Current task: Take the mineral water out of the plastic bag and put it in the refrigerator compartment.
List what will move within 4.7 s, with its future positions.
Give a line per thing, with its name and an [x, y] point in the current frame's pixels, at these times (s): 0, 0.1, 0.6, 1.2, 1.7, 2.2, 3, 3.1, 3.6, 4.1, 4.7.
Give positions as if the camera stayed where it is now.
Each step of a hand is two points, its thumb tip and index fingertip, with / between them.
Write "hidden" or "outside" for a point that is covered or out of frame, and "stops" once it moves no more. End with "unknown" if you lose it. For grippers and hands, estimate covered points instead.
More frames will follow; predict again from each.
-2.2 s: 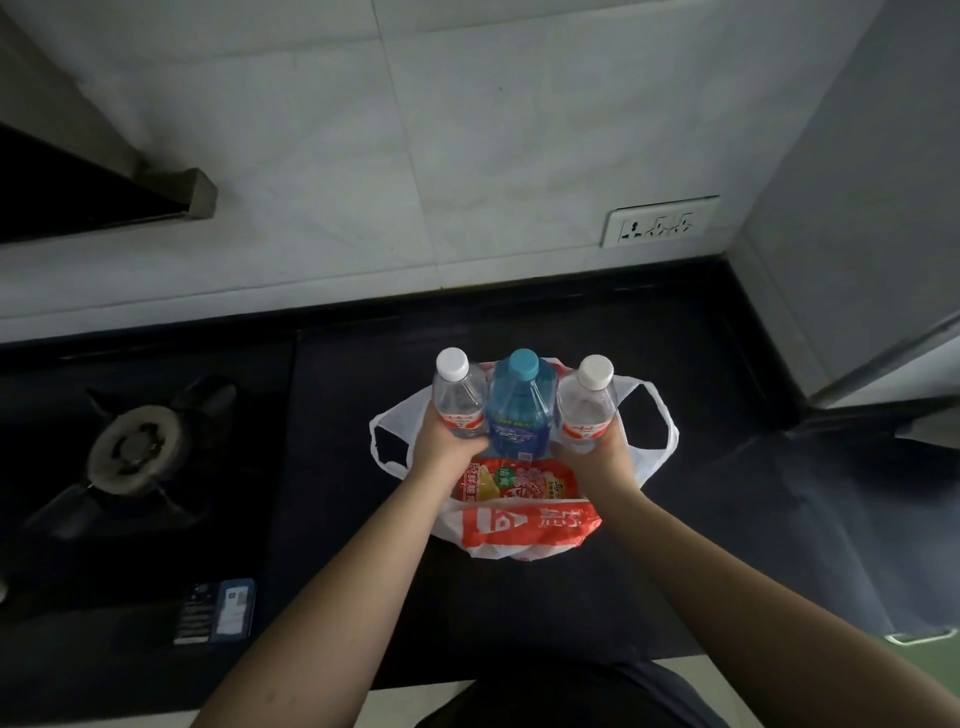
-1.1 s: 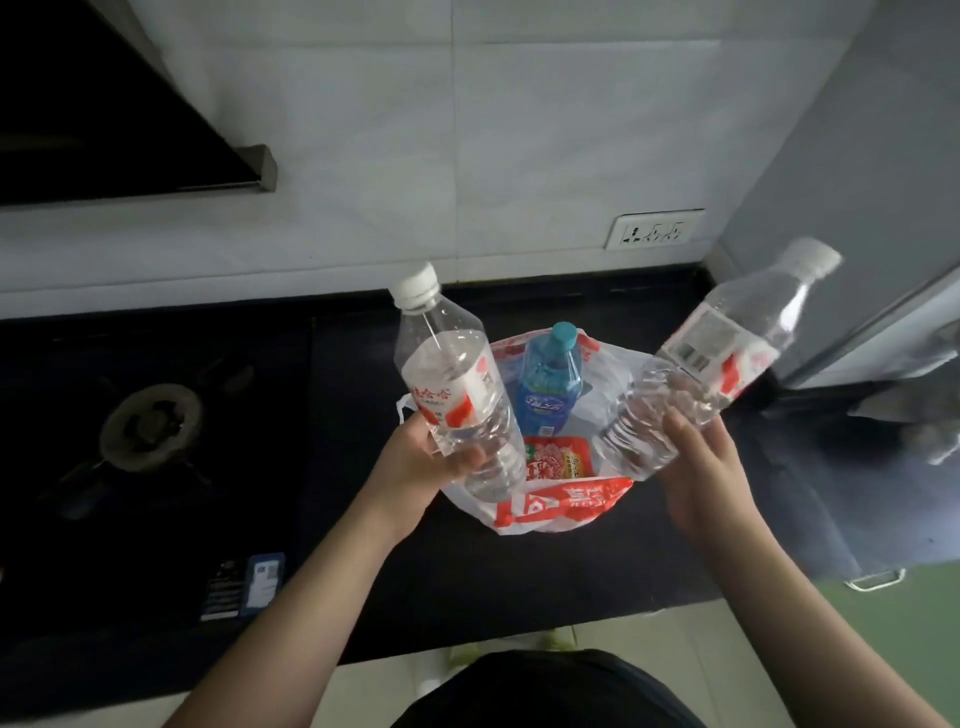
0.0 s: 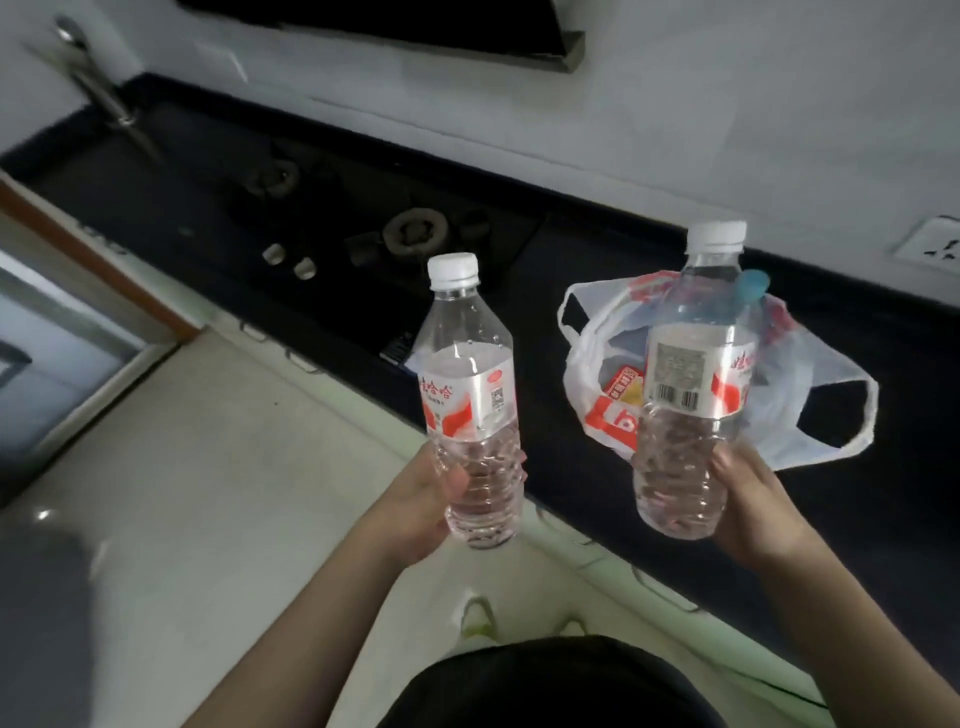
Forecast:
clear water bottle with red and white label: [470, 405] [414, 423] outside outside outside outside outside outside outside outside outside
clear water bottle with red and white label: [698, 386] [624, 389] [228, 506] outside outside outside outside outside outside outside outside
left hand: [491, 450]/[514, 444] [440, 465]/[471, 450] outside/[108, 647] outside outside outside outside outside outside outside outside
right hand: [701, 441]/[649, 421] [633, 455]/[602, 416] [251, 561]/[281, 529] outside outside outside outside outside outside outside outside

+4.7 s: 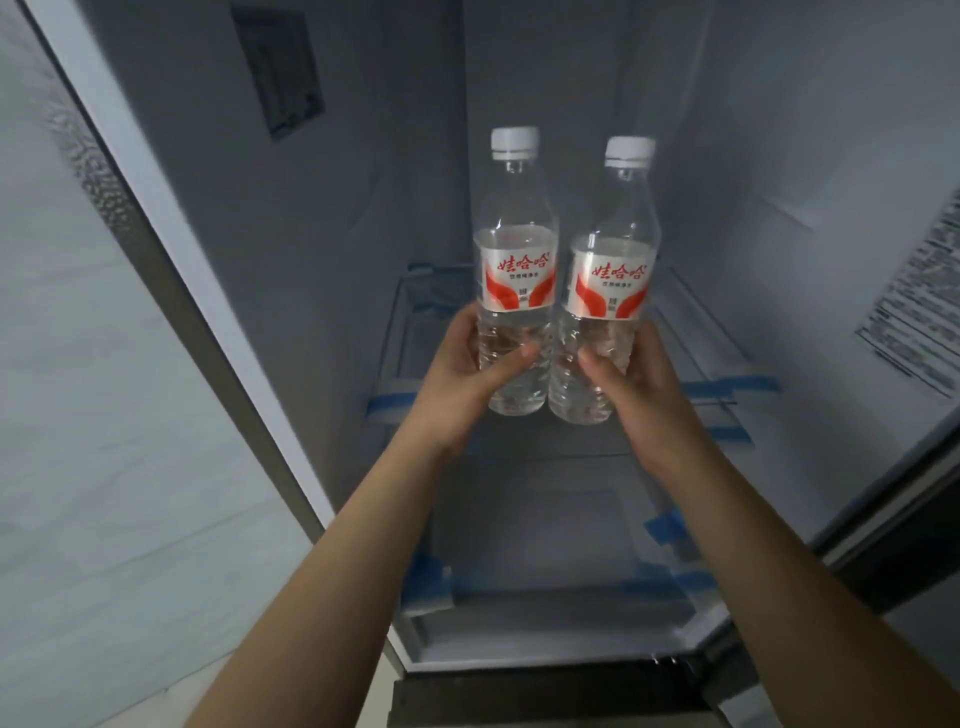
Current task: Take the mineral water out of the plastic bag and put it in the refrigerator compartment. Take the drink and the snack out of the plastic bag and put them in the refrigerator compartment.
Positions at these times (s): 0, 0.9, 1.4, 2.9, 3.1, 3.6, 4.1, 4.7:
clear water bottle with red and white label: [516, 278] [529, 247] [521, 223] [525, 243] [525, 243] [525, 243] [525, 243] hidden
clear water bottle with red and white label: [606, 285] [586, 245] [572, 224] [573, 243] [573, 243] [573, 243] [573, 243] hidden
left hand: [537, 350]/[509, 311] [543, 294]/[512, 264] [532, 266]/[511, 249] [489, 479]/[494, 430] [507, 544]/[505, 485] outside/[524, 680] outside unknown
right hand: [574, 347]/[593, 309] [565, 292]/[583, 267] [551, 273]/[568, 255] [570, 495]/[586, 442] [585, 569]/[600, 515] outside/[638, 688] outside unknown

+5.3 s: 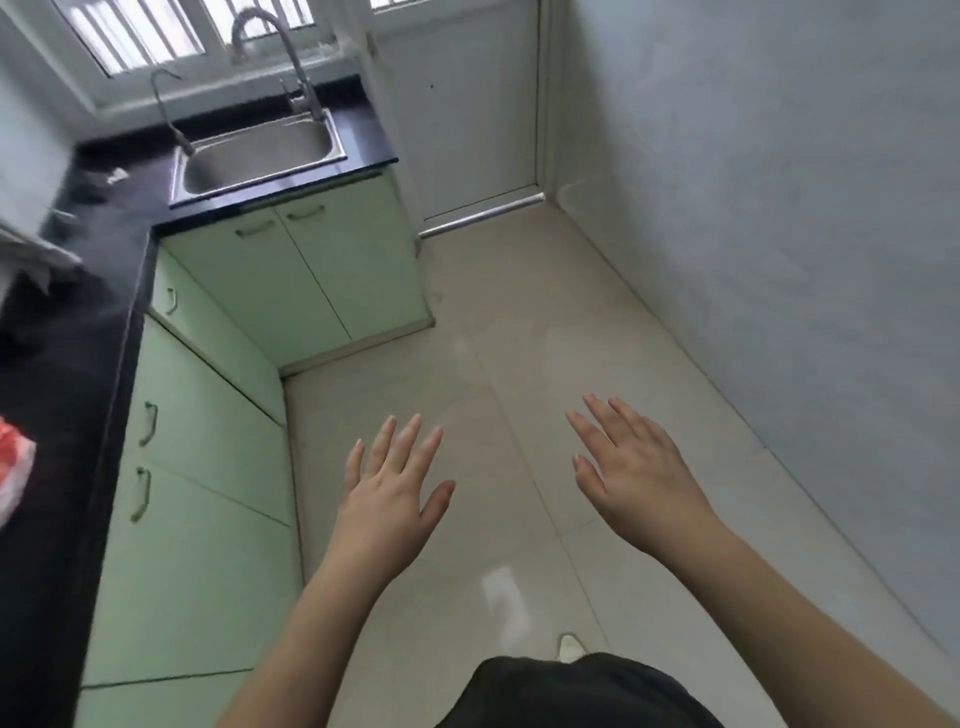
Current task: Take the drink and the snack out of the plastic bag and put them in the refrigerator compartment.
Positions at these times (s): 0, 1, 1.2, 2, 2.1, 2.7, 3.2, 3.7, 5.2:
left hand: [448, 478]/[436, 420] [28, 523]/[5, 486] outside outside outside outside outside outside outside
right hand: [581, 453]/[572, 411] [168, 421]/[166, 391] [118, 421]/[120, 396] [45, 358]/[13, 346] [24, 367]/outside outside outside outside outside

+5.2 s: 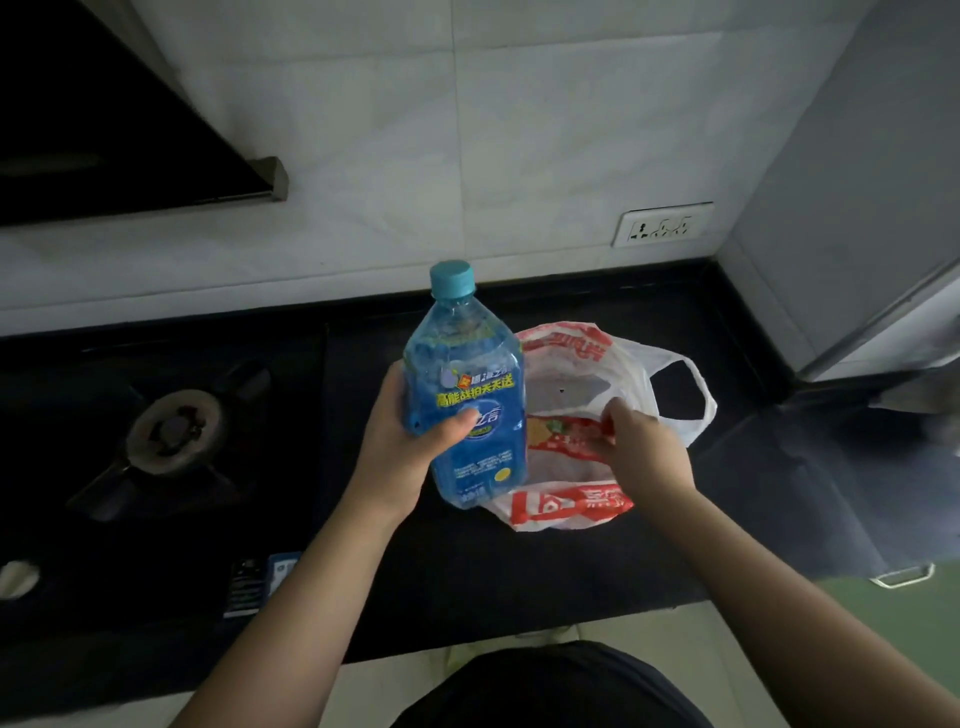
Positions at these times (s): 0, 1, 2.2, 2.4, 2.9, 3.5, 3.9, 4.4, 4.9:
blue drink bottle: [466, 393] [459, 561] hidden hidden hidden hidden hidden hidden hidden
red snack packet: [567, 438] [641, 522] outside hidden hidden hidden hidden hidden hidden
left hand: [480, 412]/[450, 362] [456, 598]/[498, 515] unknown
right hand: [600, 428]/[605, 426] [648, 553]/[632, 516] outside unknown

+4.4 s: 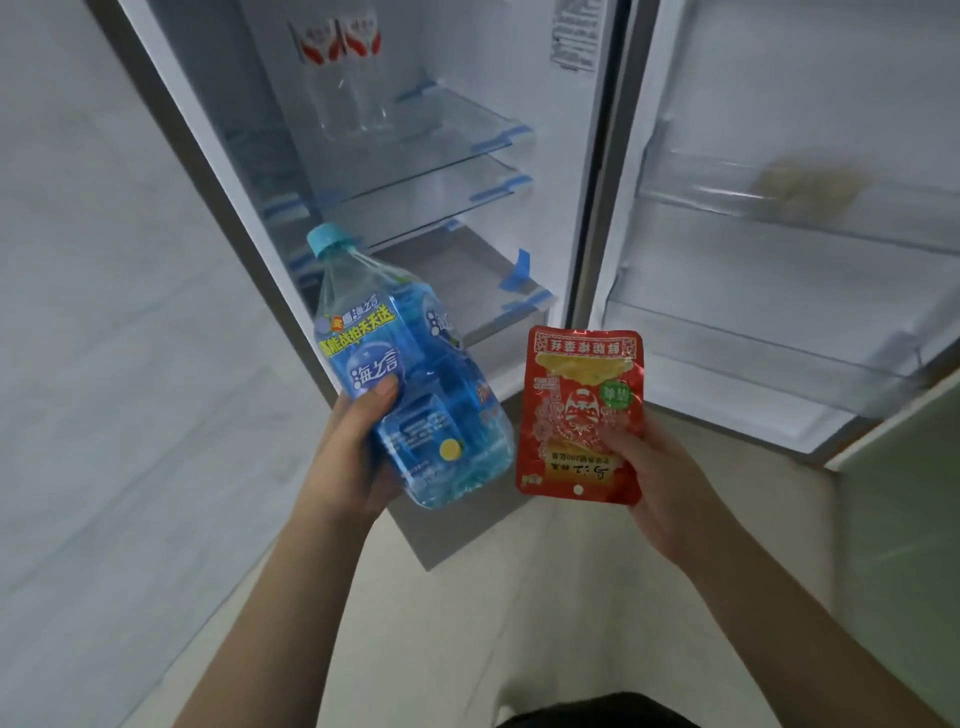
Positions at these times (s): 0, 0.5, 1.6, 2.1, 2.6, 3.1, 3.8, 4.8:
blue drink bottle: [411, 375] [432, 270] [364, 227] [360, 203] [356, 208] [382, 177] [403, 62] [371, 67]
red snack packet: [582, 414] [552, 328] [456, 313] [439, 299] [412, 288] stops
left hand: [410, 374]/[434, 347] [436, 265]/[421, 274] [375, 226]/[357, 243] [371, 206]/[349, 226] [366, 206]/[342, 231] [398, 182]/[369, 198] [419, 91]/[372, 67] [385, 100]/[339, 80]
right hand: [598, 426]/[589, 402] [569, 317]/[560, 308] [456, 310]/[459, 310] [440, 294]/[442, 296] [422, 265]/[425, 270] [453, 199]/[440, 210] [425, 114]/[410, 87] [384, 110]/[381, 81]

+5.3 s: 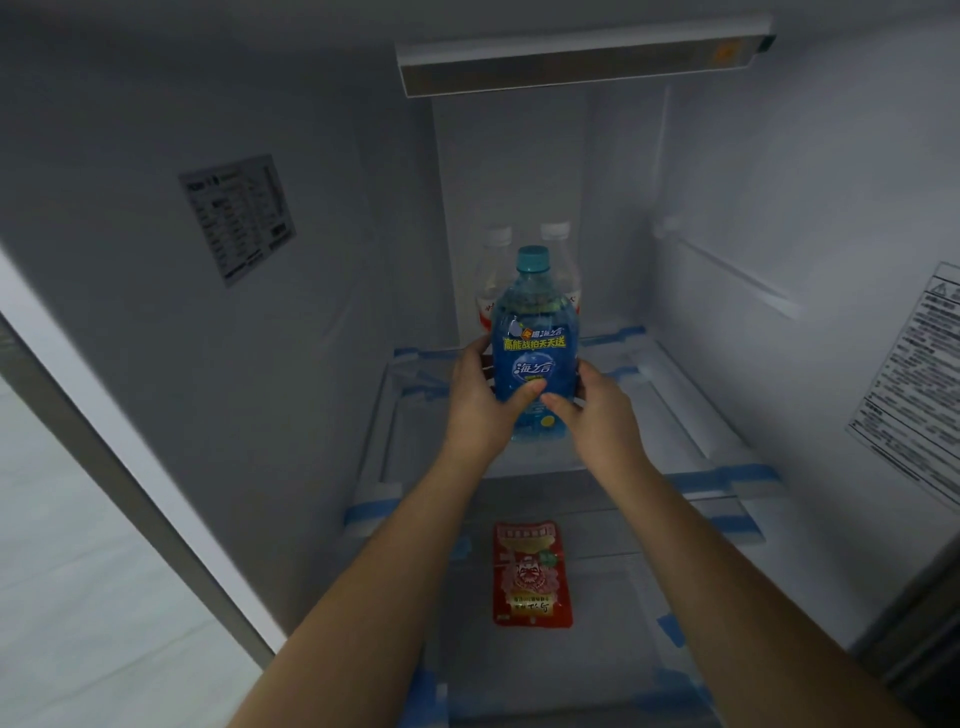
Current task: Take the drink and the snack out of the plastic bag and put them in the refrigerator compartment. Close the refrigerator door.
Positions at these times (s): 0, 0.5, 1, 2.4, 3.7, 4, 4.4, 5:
left hand: [540, 381]/[491, 339] [513, 398]/[476, 365] [537, 569]/[533, 501] outside outside unknown
right hand: [541, 394]/[553, 366] [572, 417]/[588, 389] [603, 563]/[610, 508] outside unknown

